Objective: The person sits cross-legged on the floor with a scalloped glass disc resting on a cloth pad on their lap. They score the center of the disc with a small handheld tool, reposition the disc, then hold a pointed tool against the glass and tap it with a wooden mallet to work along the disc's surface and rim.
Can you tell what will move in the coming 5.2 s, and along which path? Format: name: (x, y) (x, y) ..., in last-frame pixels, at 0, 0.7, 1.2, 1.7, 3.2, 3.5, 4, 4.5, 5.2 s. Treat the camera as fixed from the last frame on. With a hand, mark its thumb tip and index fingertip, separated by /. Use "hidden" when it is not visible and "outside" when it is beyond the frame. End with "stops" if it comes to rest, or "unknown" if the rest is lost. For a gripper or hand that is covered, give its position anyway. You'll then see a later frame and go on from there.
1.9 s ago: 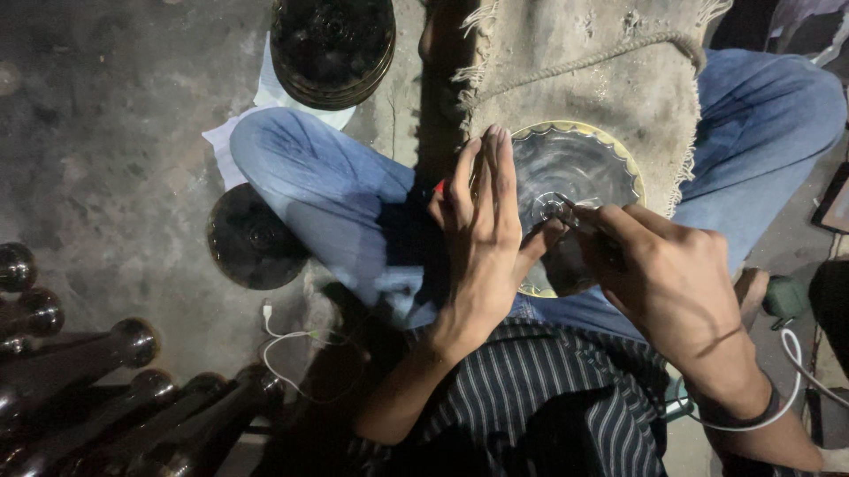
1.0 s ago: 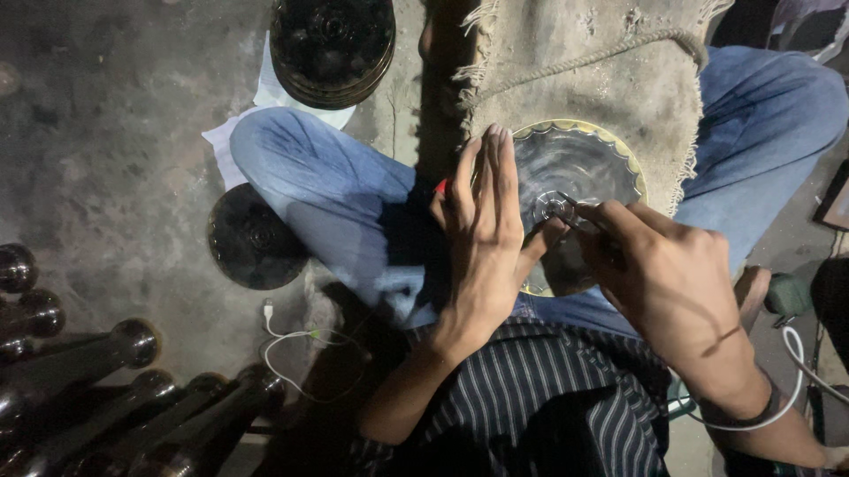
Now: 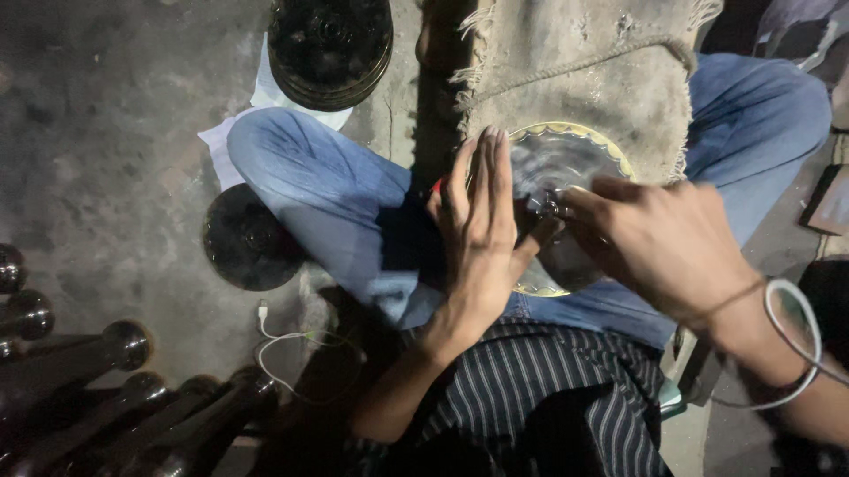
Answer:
scalloped dark glass disc: (552, 208) (550, 209) (546, 209) (547, 209) (551, 210) (551, 209) (426, 137) (315, 5) (332, 26)
small metal scoring compass: (565, 207) (567, 198) (547, 197) (541, 222) (480, 208) (650, 165) (733, 134) (725, 136) (724, 134)
left hand: (544, 230)/(497, 139) (474, 177)/(469, 154) (480, 164)/(476, 148) (482, 163)/(479, 152) (481, 162)/(483, 151) (498, 174)/(487, 148) (357, 77)/(358, 69) outside (204, 146)/(184, 154)
right hand: (597, 222)/(584, 198) (572, 221)/(584, 181) (559, 210)/(584, 192) (553, 275)/(541, 245) (562, 213)/(549, 197) (648, 164)/(649, 142) (703, 117)/(701, 133) (693, 121)/(694, 129) (692, 120)/(696, 115)

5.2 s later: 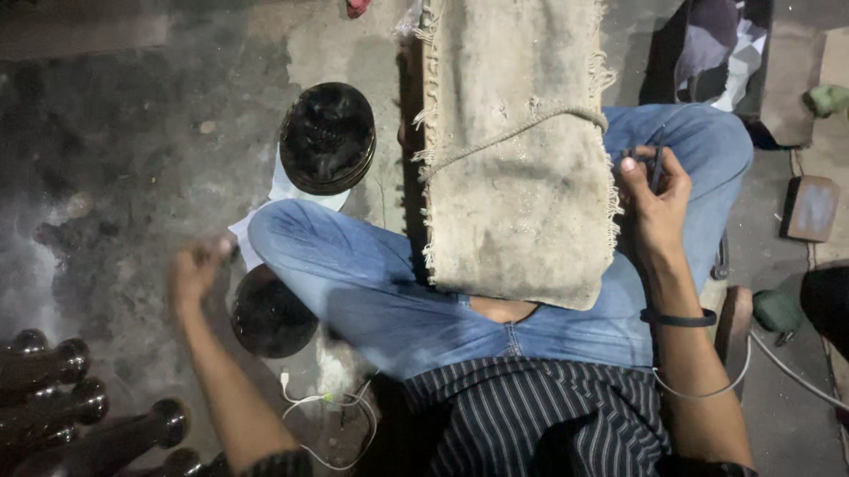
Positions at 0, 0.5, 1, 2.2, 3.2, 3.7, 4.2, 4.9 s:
scalloped dark glass disc: (273, 311) (274, 316) (191, 315) (508, 253) (501, 253) stops
small metal scoring compass: (657, 170) (656, 172) (684, 191) (602, 267) (543, 252) (540, 252) stops
left hand: (232, 238)/(217, 248) (268, 292)/(243, 283) (127, 329)/(125, 326) (510, 274)/(465, 206) (523, 264)/(418, 214) stops
right hand: (625, 163)/(630, 158) (623, 165)/(632, 160) (650, 177)/(698, 170) (571, 278)/(580, 241) (536, 271)/(544, 240) (533, 273)/(547, 246) (534, 273)/(541, 250) (528, 281)/(540, 254)

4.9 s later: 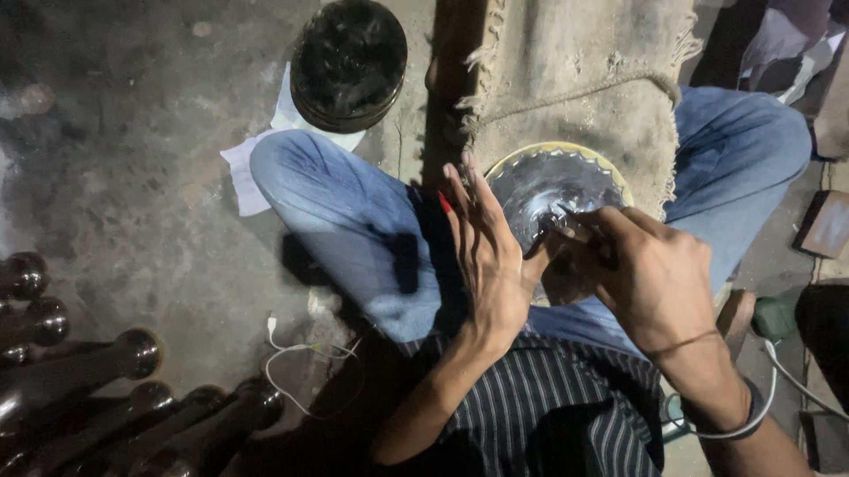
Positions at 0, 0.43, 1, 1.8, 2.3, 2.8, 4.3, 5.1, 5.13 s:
scalloped dark glass disc: (554, 223) (555, 223) (553, 223) (548, 229) (537, 233) (539, 230) (564, 224) (492, 207) (495, 211)
small metal scoring compass: (584, 228) (577, 229) (566, 225) (569, 211) (488, 216) (536, 223) (766, 307) (733, 268) (742, 265)
left hand: (570, 235)/(469, 166) (570, 236)/(468, 166) (569, 230)/(473, 165) (472, 228)/(450, 171) (501, 239)/(428, 187) (467, 226)/(433, 180) (509, 185)/(493, 162) (423, 146)/(432, 138) (433, 148)/(442, 140)
right hand: (571, 257)/(590, 230) (570, 259)/(592, 231) (570, 256)/(586, 232) (588, 219)/(595, 198) (528, 232)/(529, 223) (549, 261)/(553, 246) (746, 293)/(763, 285) (708, 260)/(729, 264) (722, 258)/(739, 257)

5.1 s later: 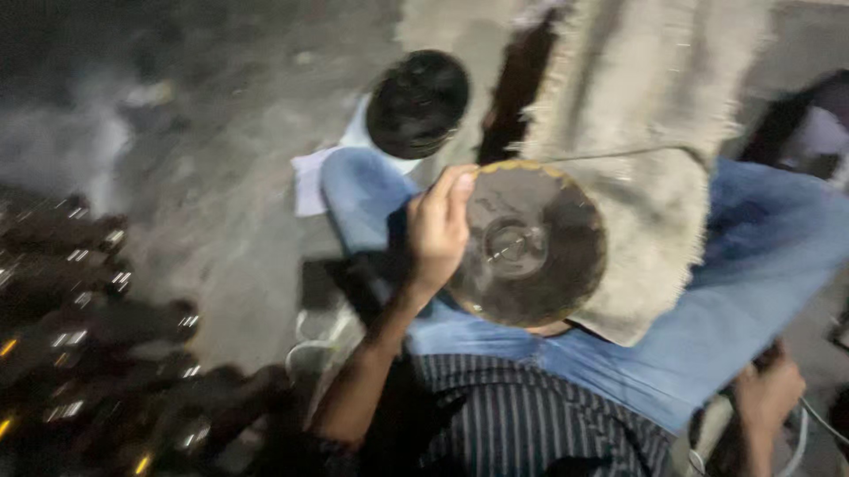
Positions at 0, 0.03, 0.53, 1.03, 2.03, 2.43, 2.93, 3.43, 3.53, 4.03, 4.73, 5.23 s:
scalloped dark glass disc: (523, 242) (525, 247) (577, 266) (581, 268) (588, 269) (595, 266) (599, 261) (604, 248) (604, 252) (594, 253) (616, 197) (616, 198)
loop of rope: (618, 152) (618, 152) (618, 152) (618, 152) (618, 152) (618, 152) (618, 152) (618, 152) (618, 152) (622, 159) (701, 128) (633, 184)
board padded with frayed cloth: (634, 133) (634, 133) (634, 133) (634, 133) (639, 108) (633, 110) (613, 132) (635, 107) stops
left hand: (470, 179)/(479, 174) (478, 182)/(487, 177) (573, 194)/(580, 187) (576, 198)/(587, 183) (571, 201)/(607, 161) (573, 192)/(603, 159) (576, 185)/(601, 157) (614, 130)/(626, 100) (614, 149)/(626, 121) (575, 188)/(570, 177) (582, 157)/(577, 120) (527, 125)/(536, 88)
right hand: (741, 343)/(764, 352) (756, 343)/(775, 346) (749, 193)/(755, 188) (784, 22)/(788, 8) outside outside outside (807, 125)/(804, 118) (770, 157)/(771, 140) (717, 204)/(728, 199) (750, 135)/(753, 146) (807, 261)/(787, 224)

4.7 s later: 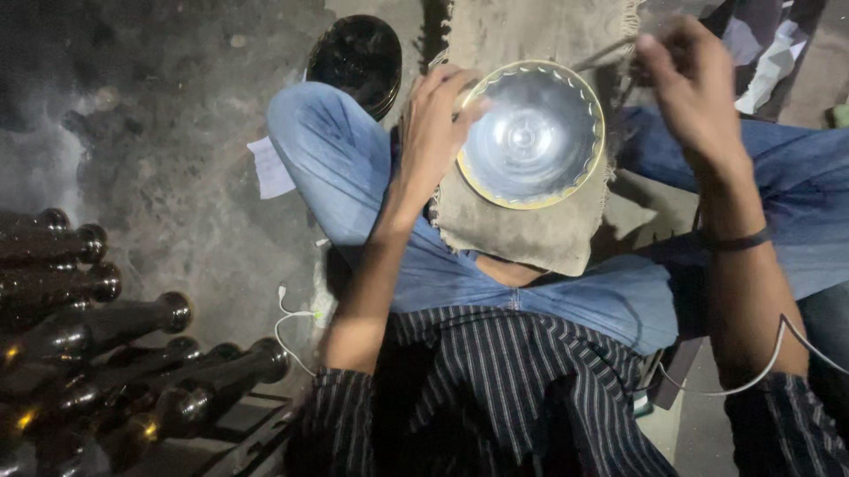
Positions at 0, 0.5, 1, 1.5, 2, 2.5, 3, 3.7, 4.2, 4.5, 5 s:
loop of rope: (594, 58) (539, 120) (500, 139) (525, 143) (584, 162) (531, 144) (531, 128) (540, 110) (538, 142) (542, 138) (532, 135)
left hand: (485, 103)/(474, 68) (429, 80)/(427, 43) (394, 102)/(396, 56) (438, 140)/(441, 124) (535, 178)/(568, 160) (473, 162)/(460, 97) (450, 139)/(460, 102) (470, 155)/(456, 116) (475, 152)/(459, 118) (480, 144)/(465, 114) (470, 149)/(455, 111)
right hand: (628, 59)/(636, 68) (682, 167)/(665, 137) (596, 89)/(602, 77) (568, 67)/(569, 61) (594, 119)/(588, 104) (561, 72)/(573, 60) (548, 70)/(558, 62) (672, 62)/(672, 46) (616, 158)/(625, 144) (616, 156)/(629, 119) (591, 166)/(614, 133)

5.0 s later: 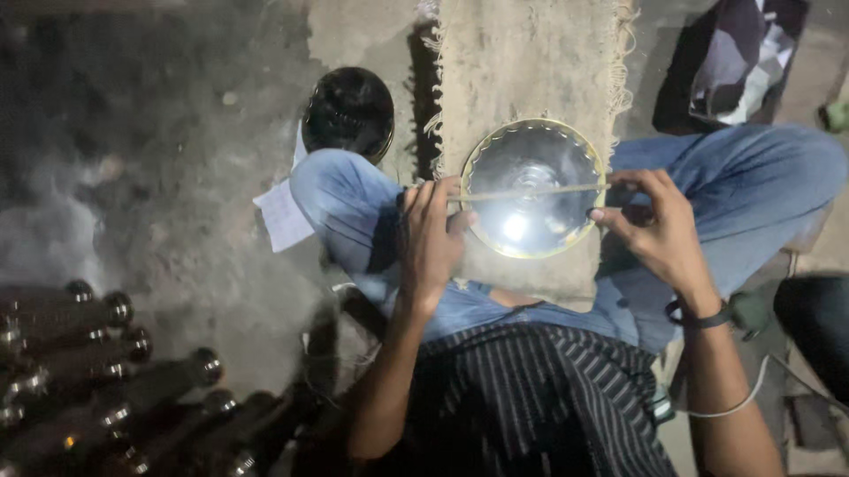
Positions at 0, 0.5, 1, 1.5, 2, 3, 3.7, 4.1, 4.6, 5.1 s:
loop of rope: (533, 192) (525, 195) (529, 195) (539, 197) (554, 214) (519, 224) stops
long wooden mallet: (692, 366) (692, 366) (692, 366) (692, 366) (692, 366) (692, 366) (692, 366) (692, 366) (692, 366) (697, 337)
left hand: (476, 214)/(458, 182) (468, 225)/(452, 188) (470, 219)/(458, 173) (476, 202)/(465, 164) (458, 206)/(451, 176) (449, 226)/(451, 185) (427, 156)/(418, 111) (484, 156)/(482, 123) (542, 162)/(549, 140) (531, 159)/(531, 119)
right hand: (593, 216)/(611, 182) (585, 219)/(608, 184) (590, 218)/(611, 188) (591, 219)/(616, 193) (591, 230)/(616, 221) (637, 225)/(628, 172) (694, 345)/(707, 338) (717, 317)/(729, 309) (624, 181)/(646, 153) (677, 337)/(721, 347)

